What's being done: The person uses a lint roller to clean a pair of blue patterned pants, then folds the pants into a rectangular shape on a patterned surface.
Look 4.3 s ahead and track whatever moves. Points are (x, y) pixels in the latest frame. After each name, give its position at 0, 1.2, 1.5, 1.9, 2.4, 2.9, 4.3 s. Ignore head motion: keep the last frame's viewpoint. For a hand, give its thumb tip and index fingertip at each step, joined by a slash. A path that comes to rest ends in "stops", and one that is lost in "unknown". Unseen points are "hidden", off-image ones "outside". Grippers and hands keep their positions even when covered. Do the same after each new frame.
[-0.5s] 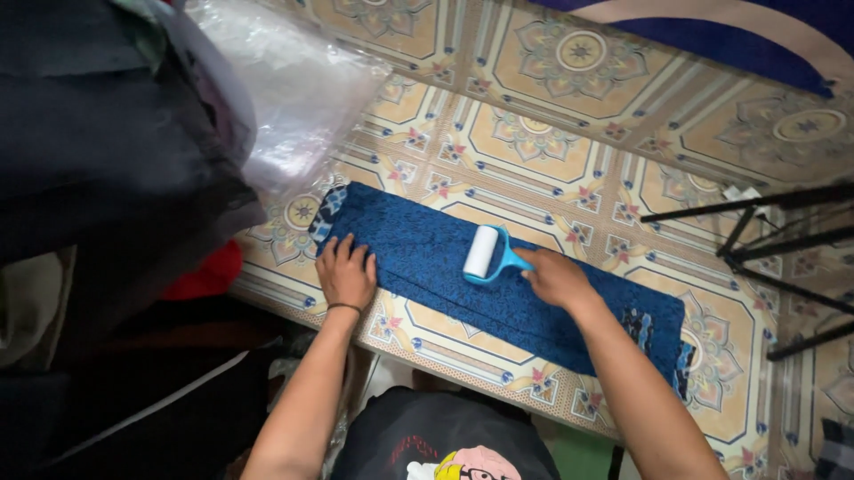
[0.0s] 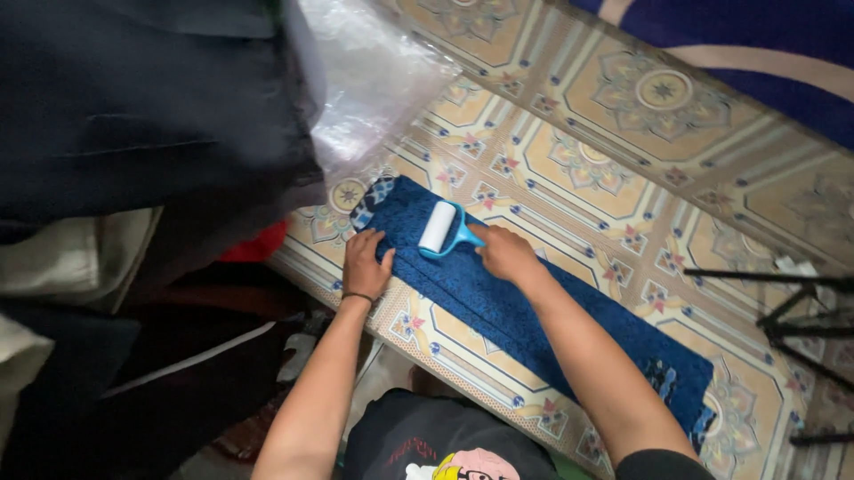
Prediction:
blue lint roller with white roll: (446, 231) (390, 186) (387, 227) (395, 220) (468, 290) (519, 320) (725, 389)
left hand: (393, 250)/(384, 233) (414, 272)/(408, 258) (414, 285)/(409, 279) (369, 262)/(369, 264) (422, 254)/(420, 243) (476, 300)/(479, 272) (641, 427)/(649, 390)
right hand: (478, 249)/(467, 227) (413, 209)/(411, 190) (412, 244)/(411, 227) (423, 248)/(418, 225) (499, 317)/(493, 290) (553, 348)/(542, 321) (705, 423)/(724, 416)

